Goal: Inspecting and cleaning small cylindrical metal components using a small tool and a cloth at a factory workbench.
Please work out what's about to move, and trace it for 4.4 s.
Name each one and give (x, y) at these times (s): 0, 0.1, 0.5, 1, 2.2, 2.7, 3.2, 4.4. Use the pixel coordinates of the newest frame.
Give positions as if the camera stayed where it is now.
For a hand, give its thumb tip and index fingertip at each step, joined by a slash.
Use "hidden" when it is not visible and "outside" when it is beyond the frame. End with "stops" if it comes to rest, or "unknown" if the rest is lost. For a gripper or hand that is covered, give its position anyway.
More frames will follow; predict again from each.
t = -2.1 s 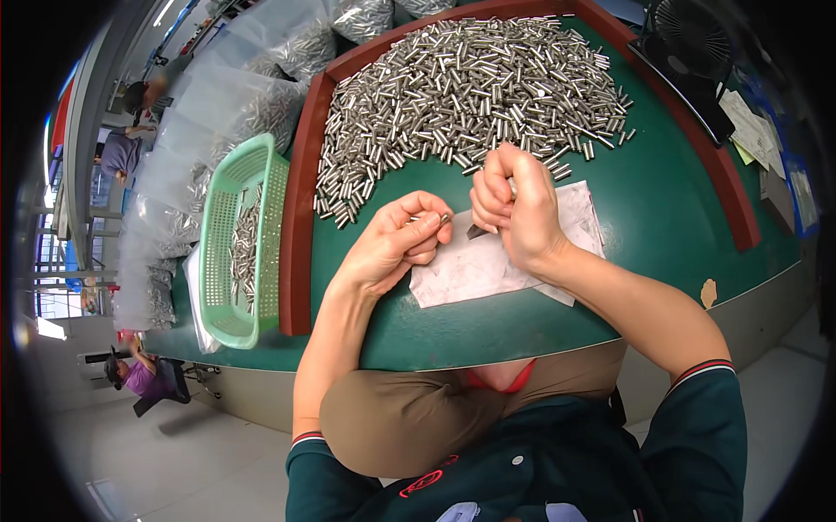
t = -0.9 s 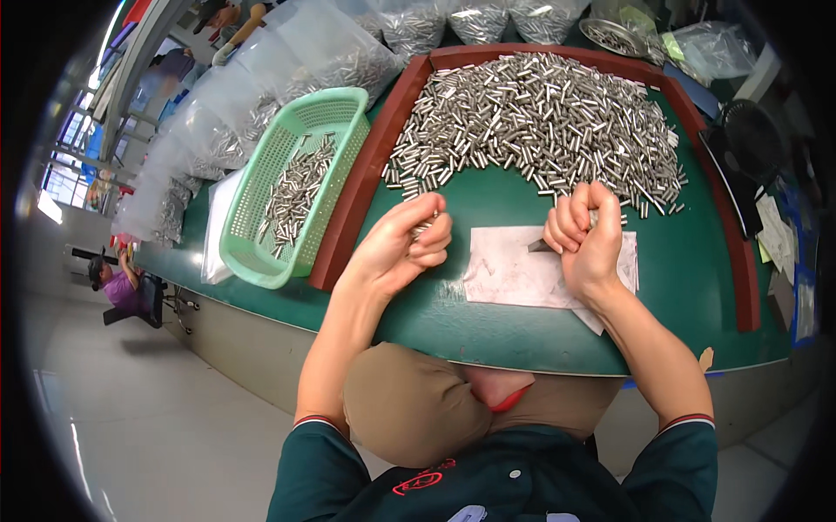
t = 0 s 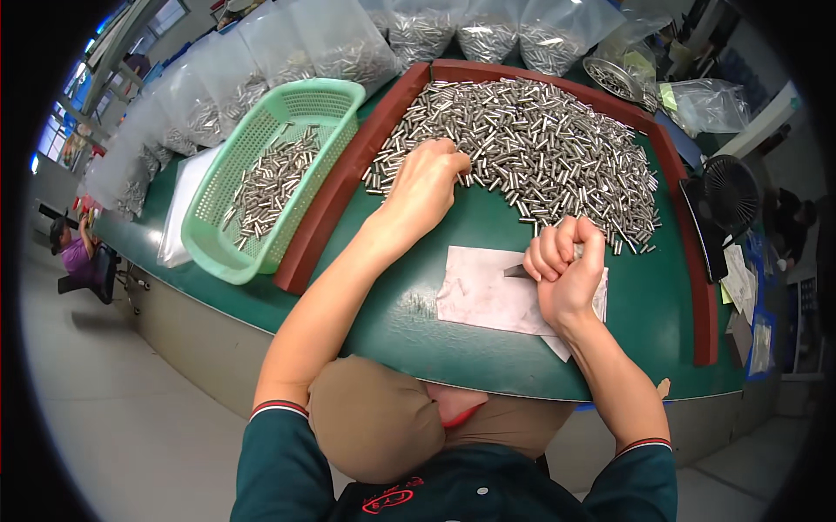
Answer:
pair of metal pins: hidden hidden (475, 202) (482, 211) (493, 208) (494, 204) (501, 215) (479, 265)
left hand: (452, 174)/(458, 169) (449, 177)/(459, 172) (463, 203)/(462, 196) (470, 216)/(476, 205) (489, 212)/(492, 210) (488, 196)/(499, 203) (495, 217)/(504, 214) (480, 277)/(478, 254)

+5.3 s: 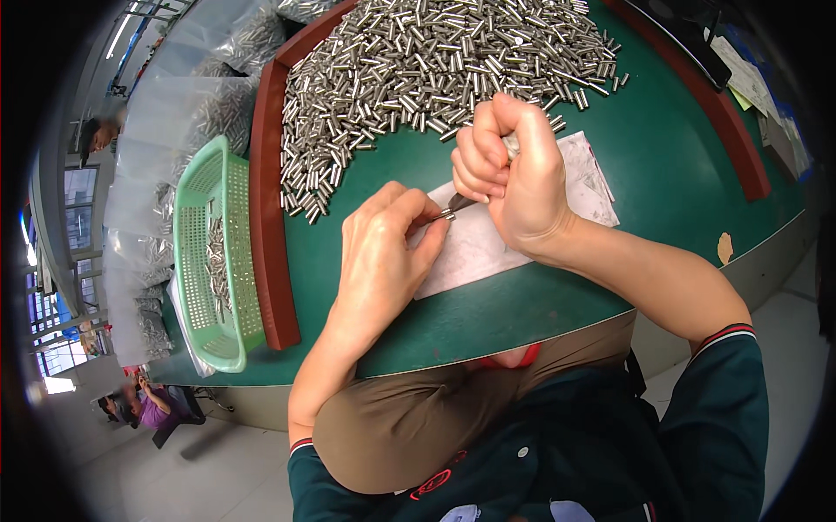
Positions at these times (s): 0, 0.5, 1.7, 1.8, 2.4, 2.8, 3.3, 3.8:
pair of metal pins: (445, 214) (447, 214) (449, 213) (449, 213) (447, 214) (451, 214) (432, 197) (418, 173)

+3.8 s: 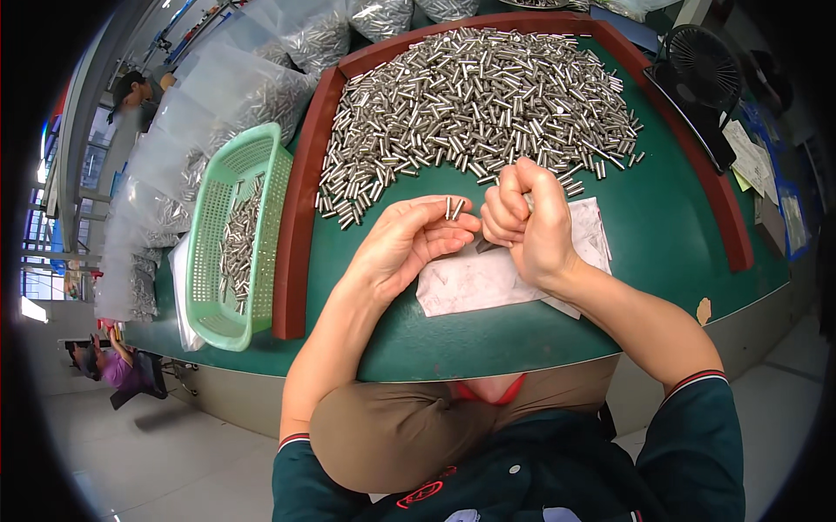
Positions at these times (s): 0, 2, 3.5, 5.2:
pair of metal pins: (453, 209) (432, 197) (426, 194) hidden
left hand: (439, 200)/(463, 207) (427, 195)/(437, 196) (422, 188)/(438, 186) (402, 174)/(401, 162)

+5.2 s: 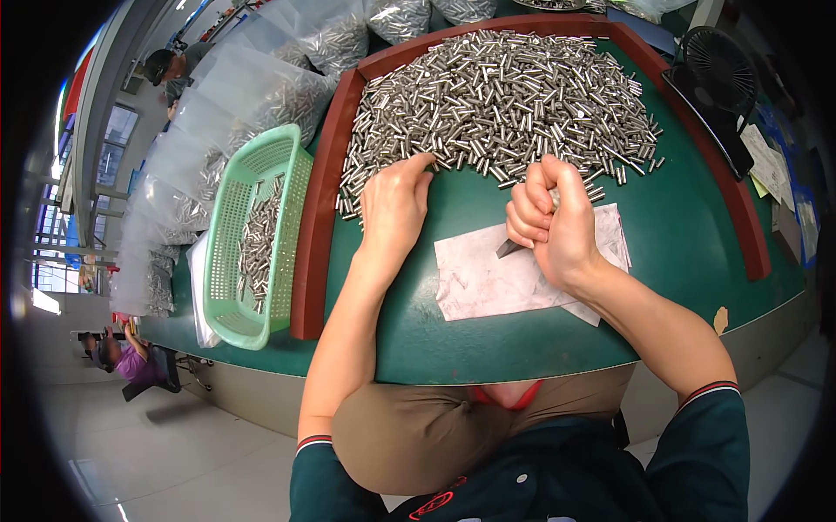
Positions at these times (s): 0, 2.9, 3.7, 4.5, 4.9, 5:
small metal pin: hidden hidden hidden (452, 193) (446, 196) (411, 200)
left hand: (424, 177)/(424, 165) (436, 184)/(454, 194) (428, 189)/(422, 187) (443, 190)/(453, 191) (431, 182)/(449, 195) (390, 163)/(415, 189)

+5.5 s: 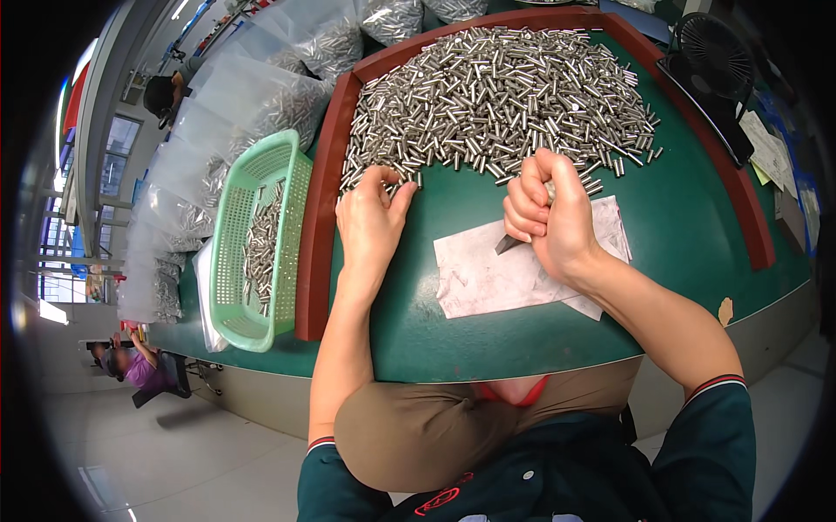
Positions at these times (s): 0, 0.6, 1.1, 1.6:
small metal pin: hidden (433, 174) (446, 188) (447, 197)
left hand: (406, 191)/(389, 185) (428, 183)/(423, 174) (434, 188)/(445, 186) (439, 190)/(454, 191)

